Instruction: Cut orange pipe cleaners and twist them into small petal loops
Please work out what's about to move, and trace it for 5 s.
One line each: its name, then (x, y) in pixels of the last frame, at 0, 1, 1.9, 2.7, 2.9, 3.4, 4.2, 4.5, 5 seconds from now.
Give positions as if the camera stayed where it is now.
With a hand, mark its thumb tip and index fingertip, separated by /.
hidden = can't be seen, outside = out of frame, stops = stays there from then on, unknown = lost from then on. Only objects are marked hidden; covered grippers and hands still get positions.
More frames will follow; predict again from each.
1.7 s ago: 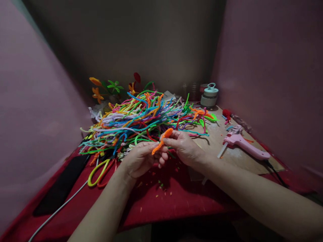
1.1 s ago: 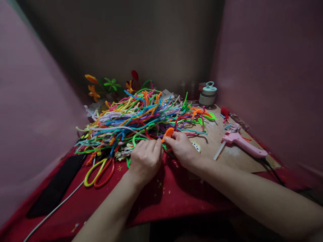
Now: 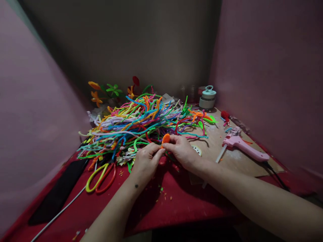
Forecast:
small orange pipe cleaner petal loop: (165, 141) (165, 143) (166, 143) (163, 144) (165, 142) (166, 140) (193, 112) (196, 104) (199, 111)
left hand: (164, 149)/(165, 153) (166, 147)/(165, 152) (167, 149)/(167, 154) (160, 144)/(159, 154) (158, 143)/(157, 153) (164, 149)/(161, 153) (188, 119)/(187, 124) (191, 109)/(191, 112) (193, 109)/(193, 111)
right hand: (163, 145)/(162, 145) (164, 139)/(163, 138) (166, 146)/(164, 147) (167, 138)/(166, 143) (168, 137)/(167, 142) (166, 137)/(165, 139) (161, 167)/(157, 167) (163, 160)/(159, 158) (163, 162)/(160, 160)

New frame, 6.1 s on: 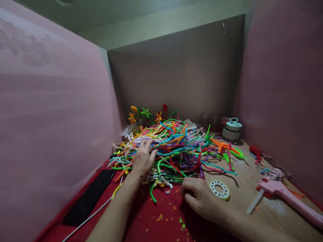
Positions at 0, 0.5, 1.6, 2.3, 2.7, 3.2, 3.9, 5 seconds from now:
long orange pipe cleaner: hidden hidden (214, 108) (181, 148) (180, 155) (181, 149) (212, 151) (210, 152)
left hand: (156, 149)/(156, 140) (158, 155)/(162, 146) (168, 153)/(171, 138) (155, 142)/(158, 142) (152, 143)/(152, 140) (150, 139)/(152, 138) (181, 153)/(183, 152) (188, 161)/(189, 166)
right hand: (189, 195)/(182, 199) (198, 138)/(197, 135) (271, 99)/(270, 97) (216, 138)/(220, 139) (217, 140)/(220, 145) (220, 137)/(222, 139) (191, 159)/(188, 158) (196, 158)/(194, 163)

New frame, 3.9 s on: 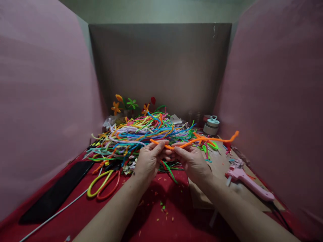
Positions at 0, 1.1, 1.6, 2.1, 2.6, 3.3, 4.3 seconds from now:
long orange pipe cleaner: (194, 141) (193, 141) (188, 143) (184, 146) (187, 144) (184, 151) (184, 151)
scissors with yellow and red handles: (107, 181) (107, 181) (109, 182) (101, 196) (137, 200) (149, 184) (151, 183)
left hand: (166, 142)/(168, 141) (173, 150)/(173, 154) (112, 181)/(108, 184) (88, 209)/(93, 202) (136, 208)/(141, 182) (137, 191)/(143, 173) (140, 187)/(145, 170)
right hand: (176, 147)/(173, 146) (179, 147)/(178, 152) (172, 155)/(170, 158) (172, 156)/(170, 158) (171, 156)/(167, 160) (173, 157)/(169, 164) (172, 158)/(169, 165)

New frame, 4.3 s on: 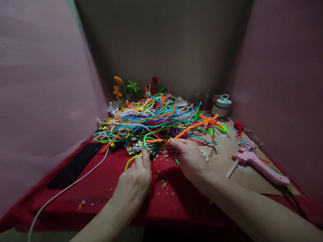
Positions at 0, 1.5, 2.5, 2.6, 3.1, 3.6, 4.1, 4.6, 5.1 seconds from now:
long orange pipe cleaner: (184, 132) (182, 125) (162, 139) (161, 140) (170, 144) (163, 144) (166, 140) (171, 140) (169, 140)
scissors with yellow and red handles: (151, 162) (121, 151) (106, 161) (106, 161) (106, 161) (106, 161) (106, 161) (106, 161) (112, 160)
left hand: (139, 166)/(145, 151) (129, 154)/(129, 152) (130, 130)/(133, 133) (129, 131)/(132, 133) (130, 131)/(135, 135) (136, 138)/(140, 143) (157, 149)/(160, 147) (147, 143)/(151, 140) (111, 162)/(110, 161)
right hand: (170, 139)/(167, 145) (165, 141)/(162, 146) (186, 121)/(181, 122) (184, 123)/(178, 123) (164, 146)/(159, 144) (167, 143)/(164, 141) (169, 140)/(169, 138) (168, 145)/(170, 143) (169, 142)/(171, 140)

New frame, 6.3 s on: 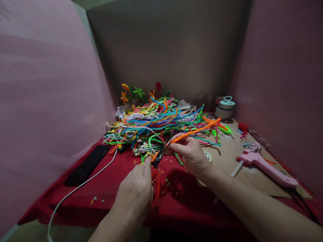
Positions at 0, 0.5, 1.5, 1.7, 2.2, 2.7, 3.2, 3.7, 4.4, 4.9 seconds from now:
long orange pipe cleaner: (174, 141) (174, 141) (174, 141) (174, 141) (172, 142) (171, 138) (168, 136) (163, 137) (153, 140) (152, 150)
scissors with yellow and red handles: (154, 167) (155, 167) (154, 169) (131, 164) (123, 161) (123, 157) stops
left hand: (146, 177)/(151, 158) (145, 176)/(150, 159) (145, 177)/(150, 160) (130, 173)/(129, 158) (126, 160)/(121, 164) (165, 152)/(168, 147) (155, 137)/(155, 140) (147, 140)/(144, 146) (121, 140)/(125, 139) (121, 142)/(123, 140)
right hand: (170, 146)/(171, 143) (169, 147)/(170, 144) (171, 148)/(173, 144) (172, 146)/(175, 143) (172, 144)/(173, 142) (175, 138)/(175, 137) (181, 130)/(179, 132) (181, 129)/(181, 132) (186, 126)/(187, 127) (184, 129)/(178, 129)

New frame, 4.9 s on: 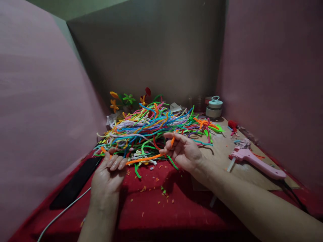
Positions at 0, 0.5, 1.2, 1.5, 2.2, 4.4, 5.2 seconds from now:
long orange pipe cleaner: (143, 159) (134, 175) (116, 184) (125, 164) (128, 163) (149, 186) (153, 153)
scissors with yellow and red handles: (111, 171) (111, 171) (111, 171) (111, 171) (111, 171) (90, 180) (151, 163)
right hand: (174, 134)/(167, 134) (172, 135)/(167, 136) (172, 134)/(171, 133) (173, 133)/(174, 134) (165, 141)/(167, 142) (176, 131)/(178, 134) (167, 137)/(169, 140)

